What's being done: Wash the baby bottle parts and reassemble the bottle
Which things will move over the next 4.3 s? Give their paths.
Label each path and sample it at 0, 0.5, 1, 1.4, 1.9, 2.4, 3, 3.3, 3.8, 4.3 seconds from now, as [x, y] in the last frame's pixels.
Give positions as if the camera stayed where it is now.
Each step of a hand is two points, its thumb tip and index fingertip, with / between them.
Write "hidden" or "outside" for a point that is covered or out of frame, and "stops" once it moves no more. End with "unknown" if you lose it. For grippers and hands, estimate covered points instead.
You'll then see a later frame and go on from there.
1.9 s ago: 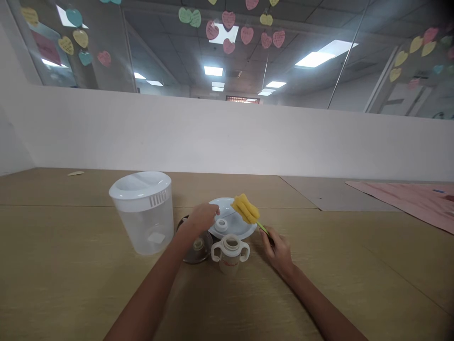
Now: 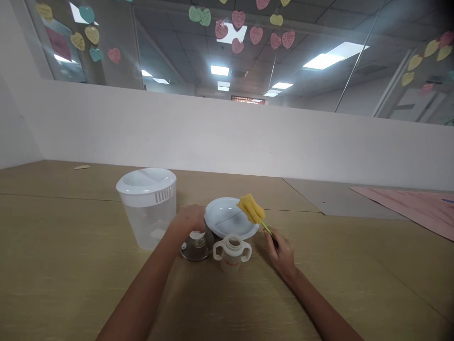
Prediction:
yellow sponge brush with green handle: [258, 218] [260, 217] [263, 214] [275, 206] [253, 217] [249, 219] [262, 216] [264, 230] [269, 234] [269, 234]
baby bottle with white handles: [232, 254] [232, 254] [235, 254] [235, 208] [224, 202] [221, 201] [248, 230] [250, 278] [241, 270] [241, 270]
left hand: [200, 231]/[204, 227] [209, 217]/[217, 213] [241, 269]/[248, 245] [239, 215]/[236, 195] [222, 205]/[232, 196] [230, 209]/[240, 208] [256, 232]/[254, 200] [257, 286]/[263, 261] [207, 216]/[207, 225] [196, 228]/[197, 230]
right hand: [267, 236]/[263, 233] [267, 235]/[262, 232] [268, 234]/[264, 230] [280, 227]/[270, 227] [265, 231]/[264, 227] [262, 233]/[261, 229] [273, 228]/[273, 237] [269, 232]/[271, 239] [258, 204]/[255, 210] [234, 221]/[234, 226]

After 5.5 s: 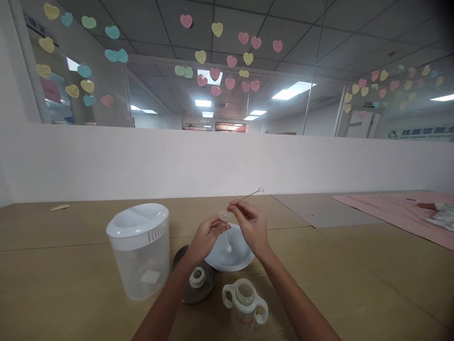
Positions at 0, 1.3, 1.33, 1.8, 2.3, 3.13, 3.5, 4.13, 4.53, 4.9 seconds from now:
thin wire straw brush: [245, 198] [248, 227] [248, 228] [238, 223] [253, 217] [276, 208] [250, 228] [239, 238] [228, 248] [228, 248]
clear straw with round disc: [226, 223] [232, 235] [232, 236] [233, 235] [229, 229] [239, 232] [228, 231] [228, 232] [234, 241] [234, 250]
left hand: [226, 223]/[230, 225] [230, 232]/[234, 239] [230, 232]/[235, 239] [229, 234]/[236, 240] [229, 228]/[237, 232] [235, 233]/[240, 232] [227, 229]/[231, 230] [224, 231]/[222, 227] [199, 276]/[202, 265] [198, 278]/[202, 267]
right hand: [233, 209]/[229, 207] [262, 197]/[258, 222] [262, 197]/[257, 222] [240, 205]/[240, 225] [235, 207]/[241, 227] [296, 187]/[308, 207] [256, 211]/[263, 222] [227, 227]/[223, 225] [241, 240]/[237, 243] [239, 251]/[240, 253]

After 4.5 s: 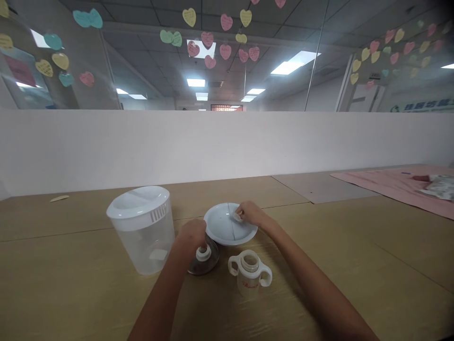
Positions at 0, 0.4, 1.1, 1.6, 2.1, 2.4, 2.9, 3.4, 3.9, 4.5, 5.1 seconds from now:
white bottle collar with nipple: [204, 252] [203, 250] [207, 233] [226, 197] [225, 198] [228, 198] [241, 209] [242, 205] [257, 189] [268, 185] [270, 183]
clear straw with round disc: [236, 217] [236, 226] [241, 218] [241, 227] [244, 238] [247, 237] [251, 260] [251, 260] [251, 260] [250, 251] [254, 258]
left hand: [203, 250]/[205, 240] [203, 252]/[206, 242] [201, 231]/[204, 235] [216, 197]/[223, 198] [216, 199]/[222, 200] [220, 200]/[220, 204] [232, 209]/[232, 212] [228, 201]/[226, 208] [251, 223]/[253, 205] [254, 251]/[257, 247] [252, 257]/[248, 264]
right hand: [242, 217]/[238, 220] [241, 227]/[241, 228] [239, 221]/[235, 226] [243, 235]/[243, 243] [251, 246]/[245, 251] [254, 243]/[240, 240] [230, 231]/[222, 204] [224, 213]/[215, 191] [244, 186]/[251, 197] [254, 181]/[261, 194] [252, 182]/[262, 193]

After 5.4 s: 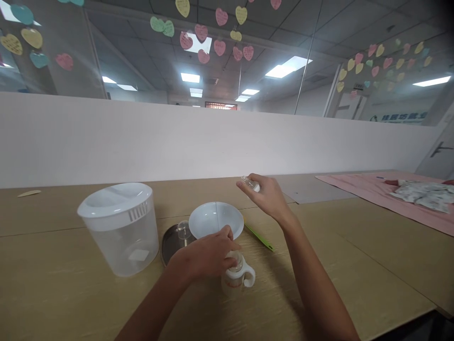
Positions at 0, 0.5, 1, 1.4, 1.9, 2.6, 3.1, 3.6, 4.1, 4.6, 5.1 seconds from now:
white bottle collar with nipple: [252, 185] [255, 186] [245, 192] [236, 236] [226, 245] stops
baby bottle with white handles: [234, 277] [234, 276] [225, 260] [225, 255] [225, 257] [227, 258] [225, 262] stops
left hand: [233, 260]/[231, 268] [238, 267]/[240, 265] [230, 246]/[228, 244] [232, 252]/[224, 233] [224, 269]/[229, 249] [227, 267]/[234, 250] [226, 269]/[226, 252] [215, 259]/[222, 255] [228, 268]/[230, 246] [229, 267]/[231, 248] [229, 268]/[235, 253]
right hand: [239, 182]/[249, 192] [247, 178]/[255, 193] [243, 181]/[242, 193] [234, 235]/[231, 232] [234, 239]/[222, 244] [222, 235]/[225, 236] [226, 241]/[237, 240] [226, 246]/[235, 240] [231, 241]/[224, 242] [231, 241]/[224, 242] [228, 240]/[232, 247]

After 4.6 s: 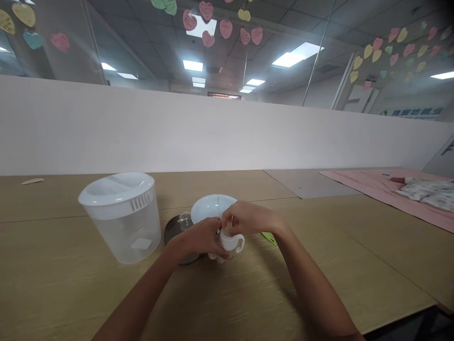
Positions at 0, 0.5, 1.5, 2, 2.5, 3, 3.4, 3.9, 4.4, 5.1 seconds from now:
clear dome bottle cap: [184, 221] [184, 221] [200, 212] [210, 206] [232, 231] [234, 227] [232, 225] [232, 230] [229, 232] [225, 233]
right hand: [234, 233]/[226, 234] [231, 232]/[234, 239] [224, 240]/[229, 232] [222, 246]/[230, 230] [221, 250]/[229, 218] [226, 242]/[230, 223] [225, 243]/[229, 226] [225, 241]/[230, 232] [225, 241]/[230, 233] [219, 252]/[226, 224]

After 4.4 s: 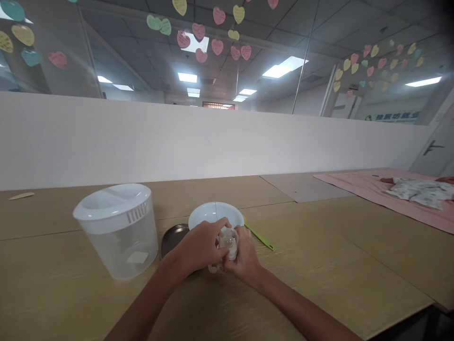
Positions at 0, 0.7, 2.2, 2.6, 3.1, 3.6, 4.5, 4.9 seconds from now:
white bottle collar with nipple: [228, 244] [228, 248] [228, 244] [228, 247] [230, 250] [230, 246] [219, 219] [223, 211]
baby bottle with white handles: [219, 263] [220, 263] [222, 259] [221, 263] [222, 265] [223, 262] [223, 254] [224, 256]
left hand: [226, 250]/[232, 236] [228, 254]/[227, 219] [204, 241]/[219, 228] [224, 235]/[236, 230] [229, 238]/[236, 243] [230, 234]/[226, 240] [213, 207]/[216, 210] [213, 203]/[216, 198]
right hand: [225, 250]/[229, 242] [218, 262]/[225, 232] [218, 256]/[228, 246] [219, 257]/[223, 242] [220, 257]/[221, 241] [220, 255]/[226, 244] [225, 242]/[223, 242] [228, 238]/[225, 237]

